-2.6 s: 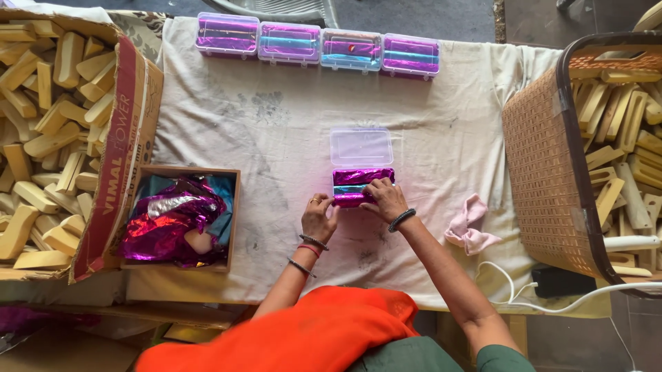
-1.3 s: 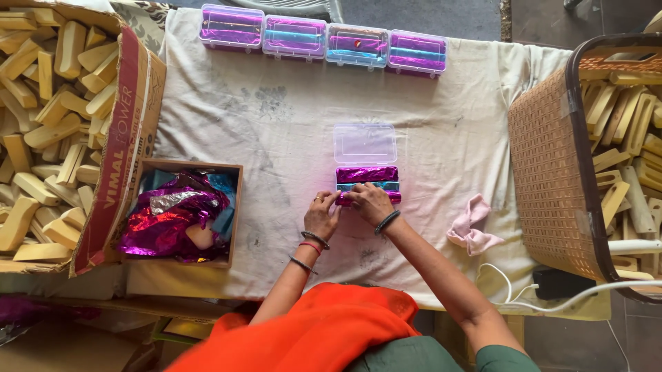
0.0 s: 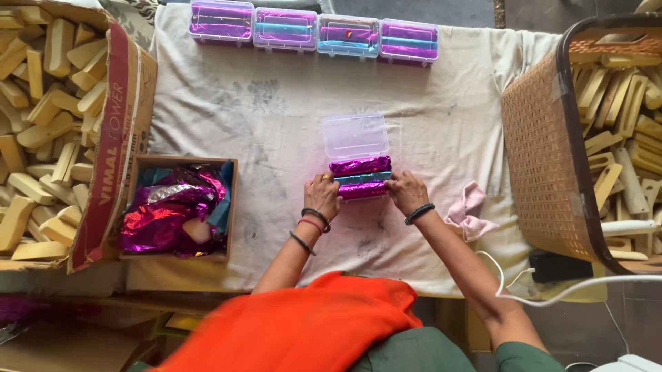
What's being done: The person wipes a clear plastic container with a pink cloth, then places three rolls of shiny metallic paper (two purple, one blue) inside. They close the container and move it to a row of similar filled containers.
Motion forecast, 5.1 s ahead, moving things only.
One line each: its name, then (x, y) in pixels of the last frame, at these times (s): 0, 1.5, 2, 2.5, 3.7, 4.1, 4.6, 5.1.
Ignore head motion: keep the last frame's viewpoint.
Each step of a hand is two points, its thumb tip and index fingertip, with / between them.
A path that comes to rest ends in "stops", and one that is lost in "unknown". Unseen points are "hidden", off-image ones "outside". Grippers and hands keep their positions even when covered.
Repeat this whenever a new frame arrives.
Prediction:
right hand: (386, 192)/(385, 190) (392, 187)/(392, 188) (390, 191)/(391, 183) (365, 206)/(367, 194) (391, 197)/(383, 188) (379, 191)/(392, 180) (382, 185)/(392, 183) (385, 185)/(396, 180)

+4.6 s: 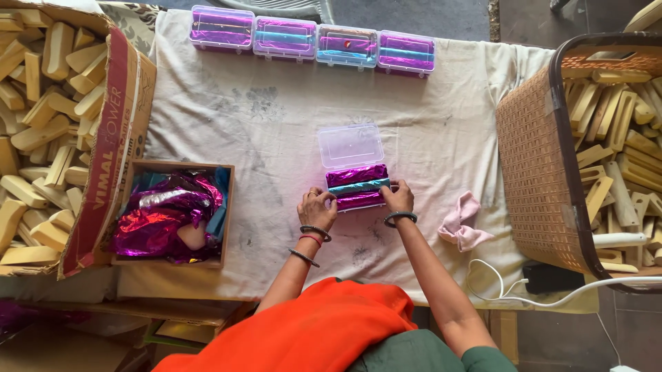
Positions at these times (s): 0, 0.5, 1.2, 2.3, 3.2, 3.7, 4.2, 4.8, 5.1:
left hand: (334, 200)/(334, 201) (335, 200)/(333, 199) (349, 199)/(342, 174) (345, 194)/(336, 169) (326, 200)/(327, 197) (328, 197)/(325, 194) (323, 196)/(323, 198) (324, 189)/(319, 192) (323, 189)/(318, 191)
right hand: (381, 186)/(391, 184) (384, 186)/(395, 181) (382, 181)/(383, 167) (383, 191)/(386, 173) (400, 162)/(401, 154) (383, 191)/(394, 172) (345, 206)/(342, 195) (369, 204)/(369, 201) (372, 206)/(371, 198)

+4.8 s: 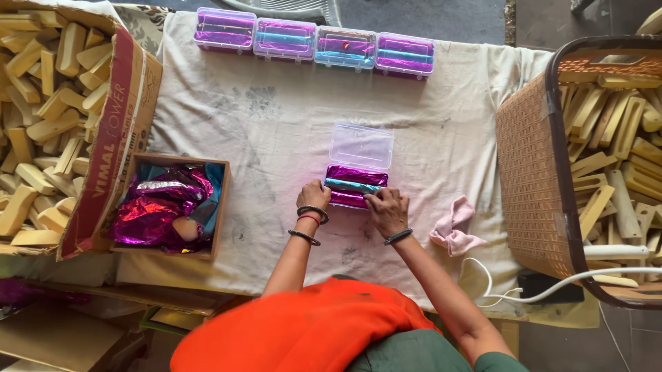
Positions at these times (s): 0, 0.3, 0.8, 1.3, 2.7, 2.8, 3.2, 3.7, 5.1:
left hand: (325, 186)/(321, 188) (324, 185)/(320, 187) (344, 200)/(342, 196) (349, 202)/(344, 195) (347, 201)/(344, 192) (347, 199)/(343, 192) (330, 186)/(329, 177) (317, 182)/(318, 177) (322, 193)/(324, 188)
right hand: (366, 201)/(367, 198) (369, 203)/(368, 195) (359, 203)/(357, 195) (358, 202)/(353, 193) (358, 199)/(361, 193) (357, 198)/(363, 195) (387, 164)/(391, 159) (376, 195)/(382, 174) (381, 196)/(387, 183)

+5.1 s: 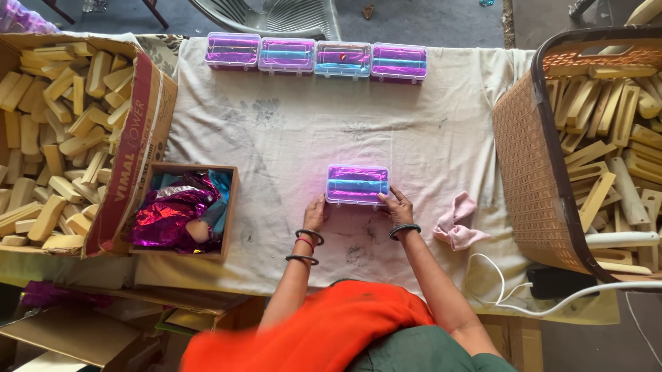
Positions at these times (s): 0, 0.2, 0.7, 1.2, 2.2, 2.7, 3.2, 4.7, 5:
left hand: (324, 195)/(327, 192) (323, 197)/(330, 195) (331, 195)/(332, 197) (333, 195)/(333, 198) (341, 208)/(334, 196) stops

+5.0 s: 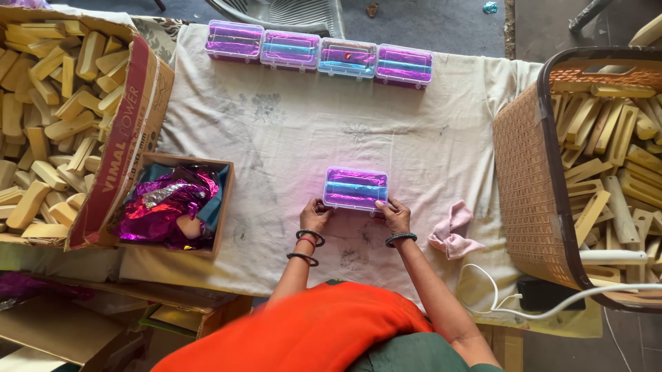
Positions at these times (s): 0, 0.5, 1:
clear plastic container with hinged lid: (356, 190) (358, 190) (406, 150)
purple metallic paper roll: (354, 200) (354, 200) (404, 160)
right hand: (378, 202)/(381, 193) (380, 201)/(383, 193) (429, 166)/(433, 160)

